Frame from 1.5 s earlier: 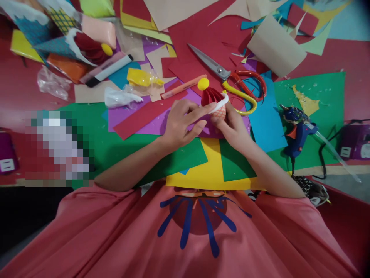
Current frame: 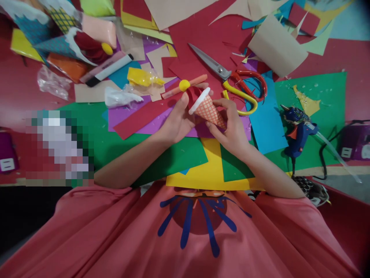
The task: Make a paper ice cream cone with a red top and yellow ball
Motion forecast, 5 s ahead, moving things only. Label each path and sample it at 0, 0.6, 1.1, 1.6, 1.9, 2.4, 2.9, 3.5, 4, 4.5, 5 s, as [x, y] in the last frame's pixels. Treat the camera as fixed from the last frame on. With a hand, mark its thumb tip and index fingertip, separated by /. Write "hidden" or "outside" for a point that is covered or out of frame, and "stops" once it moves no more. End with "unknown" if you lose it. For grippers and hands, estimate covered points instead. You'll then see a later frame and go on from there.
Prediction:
paper ice cream cone with orange checked base, red top and yellow ball: [202, 103] [208, 110] [211, 112] [211, 110] [212, 110] [210, 111] stops
left hand: [190, 94]/[209, 87] [210, 115]/[210, 100] [208, 111]/[218, 100] [212, 120]/[215, 94] [206, 116]/[214, 97] [211, 115]/[213, 101] [210, 112]/[212, 99] [209, 105]/[208, 100] [210, 115]/[211, 103] stops
right hand: [207, 123]/[209, 104] [209, 113]/[216, 114] [206, 117]/[219, 116] [210, 112]/[219, 114] [210, 113]/[216, 115] [206, 116]/[217, 115] [206, 115]/[215, 112] [208, 114]/[217, 112] stops

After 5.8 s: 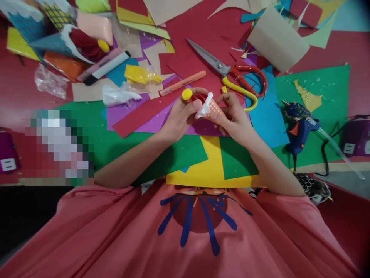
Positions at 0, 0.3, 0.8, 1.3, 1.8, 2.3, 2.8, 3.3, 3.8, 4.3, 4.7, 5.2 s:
left hand: [204, 103]/[205, 94] [207, 104]/[207, 96] [208, 105]/[210, 97] [211, 110]/[209, 100] [209, 109]/[209, 99] [201, 98]/[204, 89] [211, 109]/[209, 94] [211, 110]/[209, 93] [209, 106]/[208, 94] [203, 102]/[205, 90] [210, 111]/[209, 92] [210, 112]/[210, 94]

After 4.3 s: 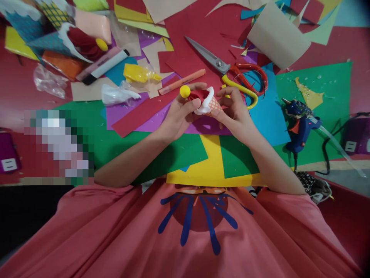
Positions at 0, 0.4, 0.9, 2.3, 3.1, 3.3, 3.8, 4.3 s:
left hand: [203, 101]/[205, 88] [210, 110]/[209, 90] [210, 110]/[210, 92] [211, 107]/[208, 93] [212, 109]/[209, 95] [211, 108]/[209, 94] [203, 98]/[204, 88] [211, 108]/[207, 93]

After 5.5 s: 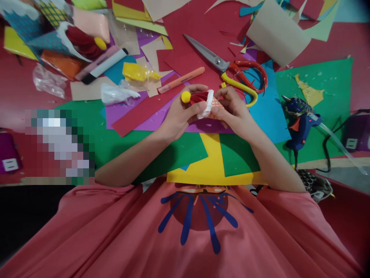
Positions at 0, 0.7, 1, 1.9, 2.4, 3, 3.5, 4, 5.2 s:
left hand: [209, 102]/[204, 90] [208, 107]/[202, 88] [210, 107]/[203, 89] [208, 106]/[203, 88] [208, 107]/[203, 88] [210, 113]/[207, 93] [210, 109]/[206, 91] [206, 103]/[202, 89] [208, 106]/[202, 86]
right hand: [207, 106]/[215, 102] [206, 109]/[214, 100] [206, 108]/[215, 101] [209, 105]/[214, 99] [207, 110]/[213, 96] [209, 108]/[215, 101] [210, 106]/[216, 100] [215, 100]/[215, 98] [213, 106]/[214, 98]

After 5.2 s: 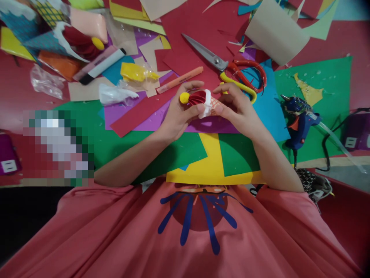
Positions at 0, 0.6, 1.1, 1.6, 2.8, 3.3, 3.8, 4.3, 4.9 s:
left hand: [207, 106]/[201, 86] [208, 105]/[200, 87] [208, 107]/[201, 88] [206, 106]/[200, 87] [207, 110]/[203, 91] [209, 109]/[203, 94] [195, 90]/[202, 88] [205, 103]/[198, 81] [210, 111]/[199, 72]
right hand: [212, 106]/[213, 97] [228, 94]/[223, 101] [209, 107]/[219, 98] [210, 106]/[214, 97] [205, 111]/[213, 107] [208, 108]/[213, 109] [209, 104]/[212, 107] [207, 109]/[213, 102] [209, 102]/[215, 101]

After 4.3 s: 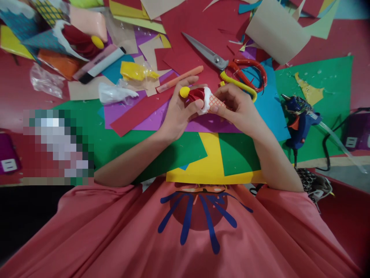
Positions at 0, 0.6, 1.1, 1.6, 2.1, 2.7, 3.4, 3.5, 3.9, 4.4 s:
left hand: [206, 102]/[198, 80] [210, 111]/[199, 72] [206, 107]/[200, 73] [206, 109]/[206, 79] [191, 99]/[191, 65] [200, 114]/[215, 99] [199, 108]/[209, 82] unknown
right hand: [207, 108]/[213, 102] [209, 101]/[215, 100] [210, 101]/[214, 102] [202, 112]/[214, 109] [207, 99]/[215, 110] [211, 90]/[216, 114] [207, 99]/[215, 106] [205, 103]/[215, 106] [203, 107]/[214, 107] [203, 110]/[219, 113]

